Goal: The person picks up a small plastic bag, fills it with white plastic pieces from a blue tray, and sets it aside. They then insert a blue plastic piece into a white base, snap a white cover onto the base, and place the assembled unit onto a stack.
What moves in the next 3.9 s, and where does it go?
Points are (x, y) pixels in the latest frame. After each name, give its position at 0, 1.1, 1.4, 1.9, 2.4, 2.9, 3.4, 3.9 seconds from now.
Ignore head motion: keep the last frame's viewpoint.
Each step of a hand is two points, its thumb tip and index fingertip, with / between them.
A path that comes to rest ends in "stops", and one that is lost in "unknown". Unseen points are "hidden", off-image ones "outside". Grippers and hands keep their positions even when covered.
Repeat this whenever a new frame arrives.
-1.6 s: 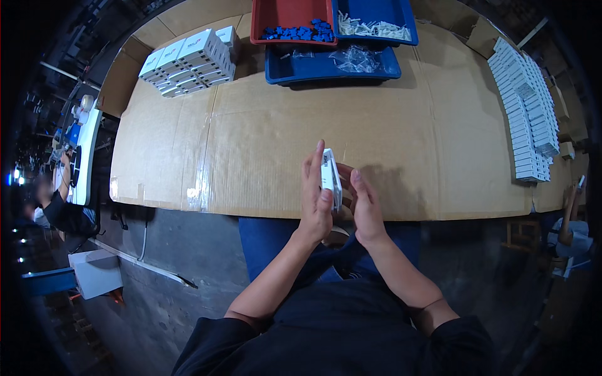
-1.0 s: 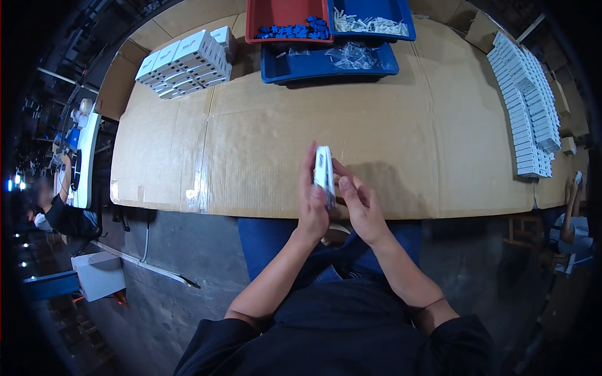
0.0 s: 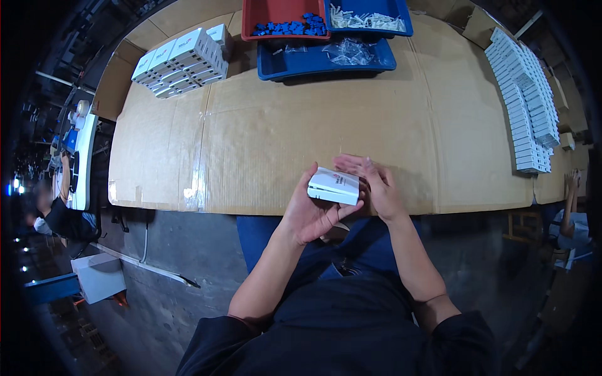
white square cover with logo: (335, 184) (325, 194) (324, 196) (312, 176) (337, 200) (340, 205) stops
white square molded base: (330, 196) (316, 196) (317, 197) (321, 199) (326, 200) (330, 205) (329, 212) (327, 219)
left hand: (314, 163)/(350, 170) (326, 216)/(319, 164) (320, 221)/(318, 169) (302, 195)/(303, 147) (305, 169)/(346, 169) (311, 175)/(347, 179) (314, 191)/(341, 162) (316, 192)/(348, 163)
right hand: (361, 161)/(342, 158) (333, 194)/(321, 179) (339, 197)/(321, 199) (324, 207)/(324, 166) (326, 230)/(325, 173) (333, 231)/(333, 177) (367, 173)/(353, 156) (365, 169)/(346, 169)

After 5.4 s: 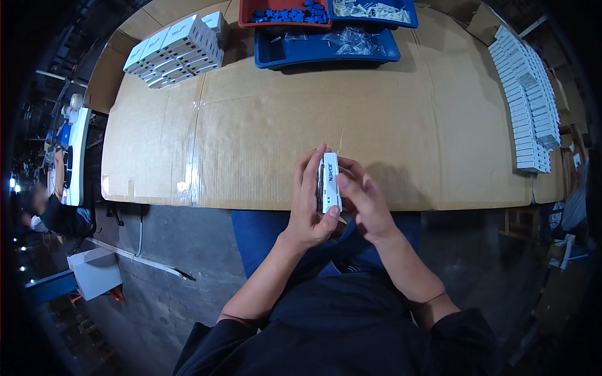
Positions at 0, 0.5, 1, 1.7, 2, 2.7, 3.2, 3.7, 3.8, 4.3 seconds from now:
white square cover with logo: (330, 181) (324, 184) (322, 182) (338, 195) (384, 144) (358, 171) (355, 149) (357, 139) (355, 130) (352, 122)
white square molded base: (322, 184) (315, 186) (320, 191) (327, 197) (328, 176) (298, 153) (288, 139) (284, 133) (286, 125) (289, 118)
left hand: (342, 209)/(316, 148) (329, 205)/(317, 156) (321, 202)/(313, 153) (316, 164)/(353, 168) (294, 156)/(333, 149) (310, 205)/(311, 172) (317, 193)/(307, 158) (312, 187)/(301, 153) (315, 180)/(304, 146) (315, 173)/(306, 142)
right hand: (339, 177)/(330, 161) (330, 189)/(324, 169) (332, 183)/(322, 168) (332, 223)/(332, 163) (379, 167)/(378, 113) (353, 207)/(356, 176) (352, 183)/(355, 156) (355, 168)/(357, 147) (354, 159)/(355, 140) (353, 143)/(355, 134)

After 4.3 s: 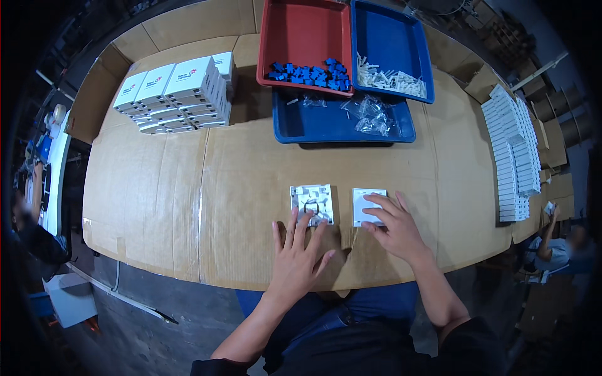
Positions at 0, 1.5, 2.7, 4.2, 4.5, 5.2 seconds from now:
small clear plastic bag: hidden (379, 214) (350, 213) (350, 214) (355, 214) (356, 229)
left hand: (331, 255)/(323, 225) (372, 225)/(372, 225) (338, 219)/(340, 211) (354, 231)/(352, 224) (351, 231)/(347, 229) (336, 224)/(333, 219)
right hand: (367, 227)/(368, 215) (390, 217)/(389, 213) (364, 219)/(354, 220) (360, 223)/(358, 217) (363, 225)/(368, 218) (362, 225)/(360, 222)

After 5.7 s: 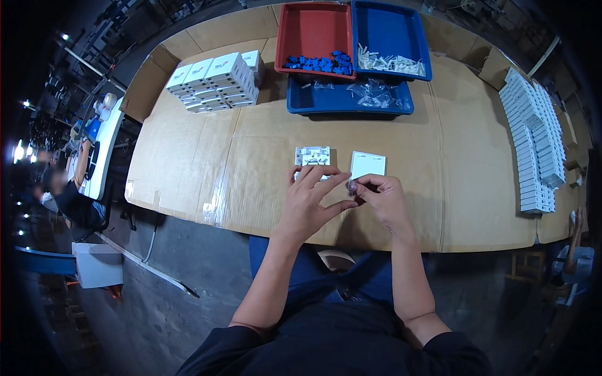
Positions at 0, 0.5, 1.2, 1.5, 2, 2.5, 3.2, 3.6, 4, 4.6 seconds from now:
small clear plastic bag: (352, 187) (344, 189) (347, 185) (343, 186) (340, 192) (336, 192) (348, 189) (357, 198) (358, 192) (347, 154)
left hand: (351, 204)/(347, 174) (347, 206)/(341, 181) (341, 200)/(340, 174) (338, 201)/(341, 174) (343, 202)/(339, 177) (347, 199)/(343, 178) (343, 184)/(356, 194) (348, 176)/(369, 194) (350, 173)/(371, 190) (333, 135)/(361, 143)
right hand: (355, 186)/(350, 185) (354, 184)/(350, 187) (347, 189)/(349, 188) (346, 191)/(345, 190) (352, 178)/(343, 177) (351, 178)/(338, 181) (356, 175)/(349, 181) (403, 72)/(402, 72) (396, 72)/(398, 71) (406, 42)/(403, 42)

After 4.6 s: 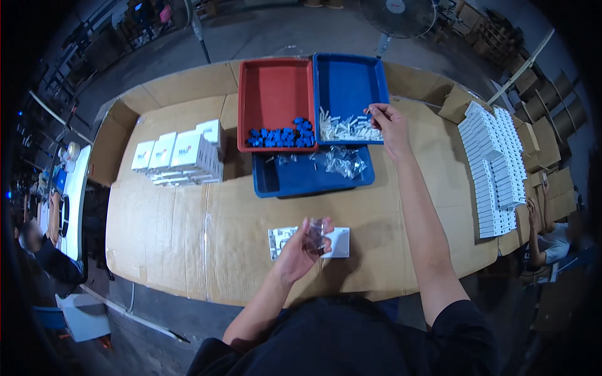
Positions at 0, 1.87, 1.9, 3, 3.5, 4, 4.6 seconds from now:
small white plastic peg: hidden hidden hidden (339, 177) (329, 230) hidden hidden
left hand: (302, 219)/(327, 221) (313, 223)/(330, 226) (312, 222)/(330, 226) (302, 217)/(324, 215) (315, 223)/(333, 227) (310, 228)/(326, 231) (309, 227)/(326, 232)
right hand: (372, 109)/(368, 108) (338, 204)/(335, 207) (344, 184)/(342, 186) (344, 171)/(341, 164) (334, 228)/(329, 225) (320, 236)/(314, 240) (321, 237)/(312, 237)

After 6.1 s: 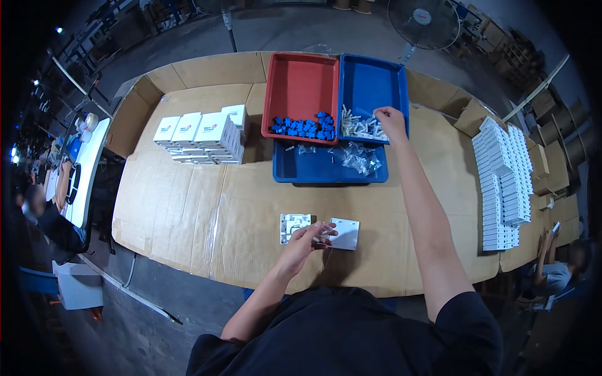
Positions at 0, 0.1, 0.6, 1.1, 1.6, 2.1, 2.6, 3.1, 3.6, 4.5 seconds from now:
small clear plastic bag: (321, 234) (318, 235) (323, 222) (328, 225) (326, 228) (326, 232) (328, 227) (325, 232) (335, 245) (317, 211)
small white plastic peg: (374, 117) (371, 112) (367, 136) (331, 215) (331, 221) hidden hidden hidden hidden hidden
left hand: (316, 223)/(331, 227) (312, 223)/(327, 227) (310, 211)/(332, 211) (317, 213)/(336, 216) (317, 215)/(335, 221) (318, 216)/(335, 223) (318, 216)/(336, 223) (319, 220)/(333, 226) (334, 238)/(345, 236) (300, 199)/(323, 195)
right hand: (371, 115)/(373, 113) (375, 107)/(376, 107) (371, 137)/(368, 136) (337, 214)/(335, 208) (333, 220)/(328, 216) (334, 233)/(325, 229) (345, 226)/(339, 225) (355, 170)/(352, 167) (364, 129)/(366, 128) (343, 183)/(340, 177)

